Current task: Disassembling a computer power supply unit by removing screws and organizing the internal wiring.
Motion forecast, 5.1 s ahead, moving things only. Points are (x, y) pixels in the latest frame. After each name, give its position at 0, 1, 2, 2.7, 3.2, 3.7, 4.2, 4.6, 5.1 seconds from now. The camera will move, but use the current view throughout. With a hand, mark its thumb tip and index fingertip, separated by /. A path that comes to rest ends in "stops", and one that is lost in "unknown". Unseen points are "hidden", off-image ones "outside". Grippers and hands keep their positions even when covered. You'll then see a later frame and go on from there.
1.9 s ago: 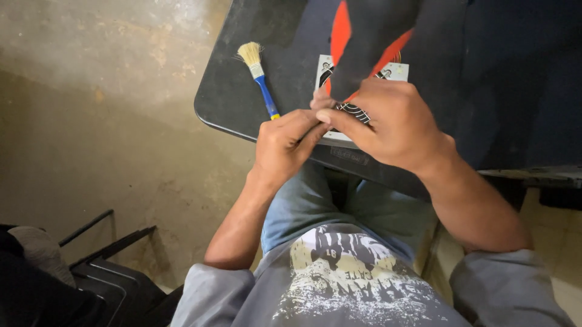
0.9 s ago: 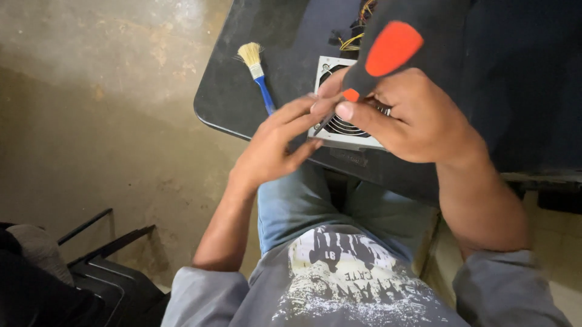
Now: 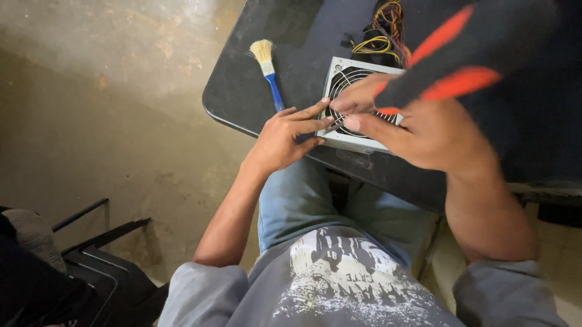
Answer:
red and black screwdriver: (396, 94) (379, 83) (377, 88) (368, 95) (375, 82) (373, 81) (382, 86) (372, 92) (365, 90)
left hand: (322, 142)/(332, 120) (335, 132)/(345, 120) (336, 132)/(346, 117) (333, 130)/(350, 113) (347, 132)/(346, 113) (344, 130)/(347, 113) (345, 129)/(352, 111) (340, 129)/(351, 113) (335, 127)/(350, 111)
right hand: (350, 120)/(337, 108) (352, 114)/(346, 106) (440, 94)/(402, 49) (441, 80)/(465, 32) (385, 76)/(430, 37) (391, 64)/(429, 46) (373, 68)/(439, 64) (416, 93)/(402, 34) (361, 89)/outside

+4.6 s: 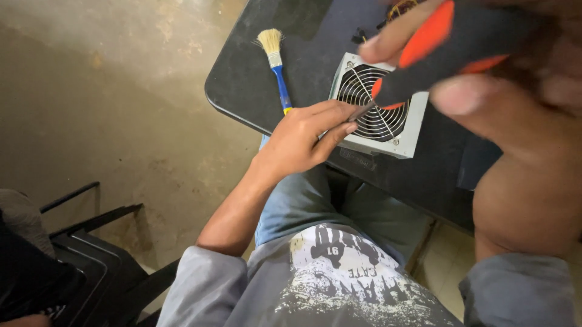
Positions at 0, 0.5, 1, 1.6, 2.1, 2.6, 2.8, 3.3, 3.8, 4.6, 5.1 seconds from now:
red and black screwdriver: (391, 89) (384, 87) (387, 89) (399, 84) (558, 101) (458, 144) (448, 150) (452, 144) (426, 133) stops
grey power supply unit with fan grille: (376, 104) (374, 103) (374, 105) (379, 101) (384, 105) (355, 102) (358, 95) (353, 54) (353, 45) stops
multicoloured power supply cable bundle: (397, 13) (397, 13) (397, 13) (397, 13) (397, 13) (478, 92) (500, 90) (444, 142) (396, 139) (365, 154) (372, 150)
left hand: (351, 126)/(363, 110) (347, 123)/(362, 108) (346, 124)/(360, 108) (349, 125)/(355, 110) (339, 112)/(332, 89) (352, 95)/(347, 55) (374, 151)/(386, 81) (328, 107)/(365, 72) (353, 149)/(338, 148) (338, 117)/(339, 112) (340, 116)/(342, 110)
right hand: (446, 94)/(435, 29) (383, 85)/outside (423, 100)/(440, 44) (416, 82)/(434, 43) (557, 116)/outside (442, 171)/(461, 183) (435, 177)/(446, 175) (432, 173)/(447, 163) (396, 133)/(406, 111) (373, 106)/(377, 97) (427, 136)/(422, 132)

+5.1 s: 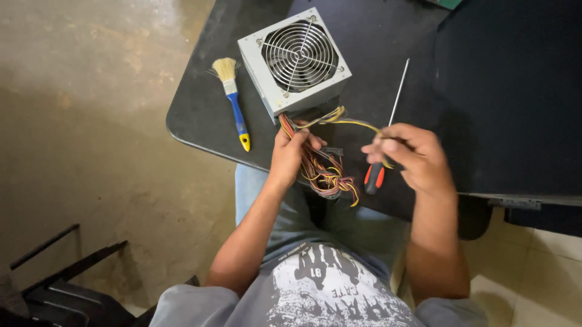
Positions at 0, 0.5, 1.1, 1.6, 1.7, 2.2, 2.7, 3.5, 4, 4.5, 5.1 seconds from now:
multicoloured power supply cable bundle: (320, 168) (320, 165) (333, 163) (326, 177) (325, 179) (330, 174) (330, 183) (324, 174) (335, 171) (336, 166) (334, 164)
left hand: (305, 130)/(306, 125) (301, 131)/(297, 130) (316, 145)/(308, 147) (313, 140)/(316, 140) (315, 138)/(317, 137) (304, 116)/(309, 135) (298, 110)/(297, 140) (282, 106)/(290, 136) (312, 116)/(318, 124) (340, 162)/(338, 147) (340, 170)/(346, 142)
right hand: (385, 143)/(380, 138) (459, 162)/(454, 158) (403, 129)/(404, 123) (362, 163)/(352, 155) (356, 169)/(346, 159) (352, 151)/(352, 144) (362, 167)/(370, 161) (344, 200)/(338, 197) (342, 186)/(344, 178) (348, 187)/(351, 176) (351, 154)/(348, 146)

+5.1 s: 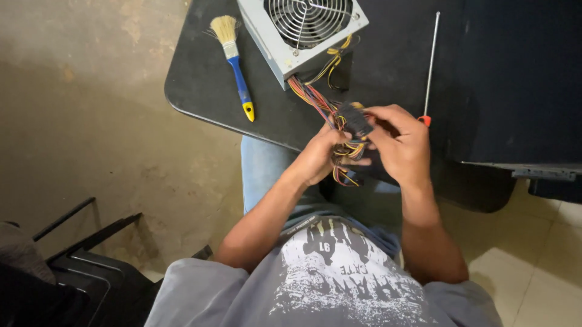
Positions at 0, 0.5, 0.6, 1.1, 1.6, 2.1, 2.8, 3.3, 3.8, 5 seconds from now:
multicoloured power supply cable bundle: (346, 134) (344, 130) (344, 129) (335, 135) (319, 128) (333, 125) (334, 133) (340, 134) (339, 134) (357, 129)
left hand: (352, 140)/(359, 110) (343, 160)/(357, 117) (342, 160)/(358, 118) (342, 130)/(357, 129) (352, 157)/(354, 147) (361, 124)/(366, 114) (334, 133)/(343, 120) (342, 144)/(338, 119) (332, 138)/(331, 140) (351, 119)/(354, 108)
right hand: (364, 123)/(362, 114) (360, 110)/(361, 102) (361, 109)/(363, 102) (345, 121)/(339, 109) (323, 126)/(313, 118) (377, 130)/(384, 110) (342, 129)/(344, 123) (372, 114)/(373, 110) (371, 117)/(367, 117) (380, 117)/(376, 102)

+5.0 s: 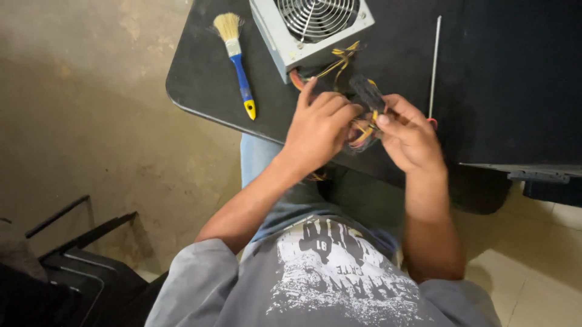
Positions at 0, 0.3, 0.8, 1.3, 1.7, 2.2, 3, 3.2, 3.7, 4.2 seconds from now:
multicoloured power supply cable bundle: (358, 129) (344, 108) (366, 119) (369, 126) (369, 122) (367, 122) (321, 155) (322, 151) (319, 145) (342, 151)
left hand: (352, 118)/(356, 107) (349, 143)/(338, 134) (360, 152)/(359, 114) (353, 101)/(344, 90) (350, 80)/(330, 92) (345, 75)/(326, 89) (336, 106)/(325, 102) (341, 103)/(325, 103) (337, 95)/(323, 101) (349, 158)/(355, 133)
right hand: (380, 117)/(377, 102) (349, 109)/(350, 98) (431, 110)/(432, 94) (453, 158)/(442, 154) (481, 143)/(456, 147) (464, 140)/(441, 149) (408, 164)/(374, 183) (372, 159)/(359, 186) (324, 183)/(317, 166) (364, 164)/(346, 149)

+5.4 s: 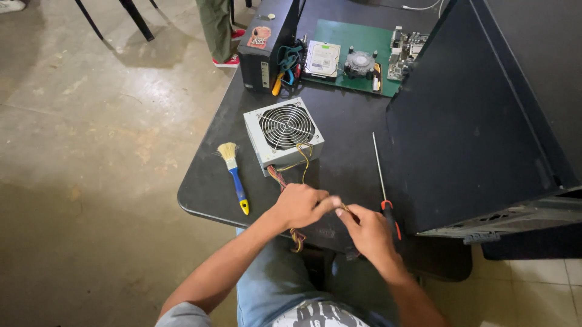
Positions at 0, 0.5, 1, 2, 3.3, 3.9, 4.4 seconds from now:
multicoloured power supply cable bundle: (314, 209) (323, 208) (321, 214) (334, 215) (332, 214) (346, 218) (318, 204)
left hand: (338, 204)/(320, 208) (336, 202)/(312, 206) (335, 206)/(306, 210) (333, 201)/(325, 198) (351, 205)/(356, 218) (370, 229)/(371, 217) (363, 236)/(354, 229)
right hand: (341, 214)/(340, 215) (349, 216)/(342, 212) (348, 222)/(347, 238) (365, 219)/(364, 237) (380, 218)/(389, 238) (375, 220)/(376, 235) (373, 231)/(379, 252)

